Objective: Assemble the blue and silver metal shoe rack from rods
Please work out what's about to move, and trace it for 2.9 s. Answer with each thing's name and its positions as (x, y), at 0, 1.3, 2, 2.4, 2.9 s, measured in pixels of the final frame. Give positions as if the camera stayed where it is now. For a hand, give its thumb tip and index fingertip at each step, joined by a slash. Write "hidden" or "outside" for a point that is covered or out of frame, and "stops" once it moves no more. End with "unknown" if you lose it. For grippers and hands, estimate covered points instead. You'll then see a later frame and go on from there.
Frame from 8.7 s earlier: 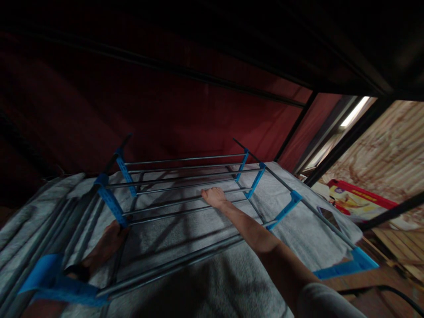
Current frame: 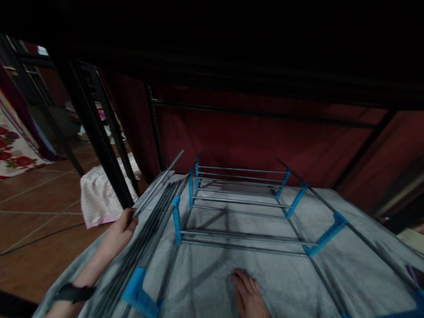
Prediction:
silver metal rod: (147, 197) (253, 270) (249, 238) (251, 220) (250, 211)
left hand: (140, 219)/(140, 215) (230, 286)/(247, 266) (237, 247)/(243, 236) (245, 226)/(248, 226) (217, 208)/(221, 201)
right hand: (241, 292)/(232, 280) (289, 253)/(283, 246) (295, 222)/(296, 223) (274, 221)/(270, 215) (253, 211)/(246, 207)

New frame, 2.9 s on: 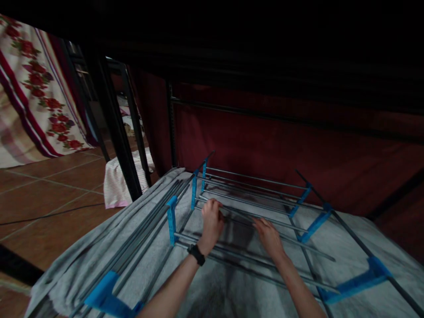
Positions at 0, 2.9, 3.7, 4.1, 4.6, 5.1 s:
silver metal rod: (253, 225) (244, 200) (242, 202) stops
left hand: (216, 215)/(221, 208) (298, 221)/(302, 221) (316, 224)/(313, 221) (315, 223)/(313, 221) (314, 222)/(313, 221) (311, 221)/(311, 223)
right hand: (256, 226)/(250, 220) (245, 208)/(241, 199) (299, 240)/(289, 236) (321, 223)/(316, 214) (320, 218)/(316, 218) (313, 223)/(310, 219)

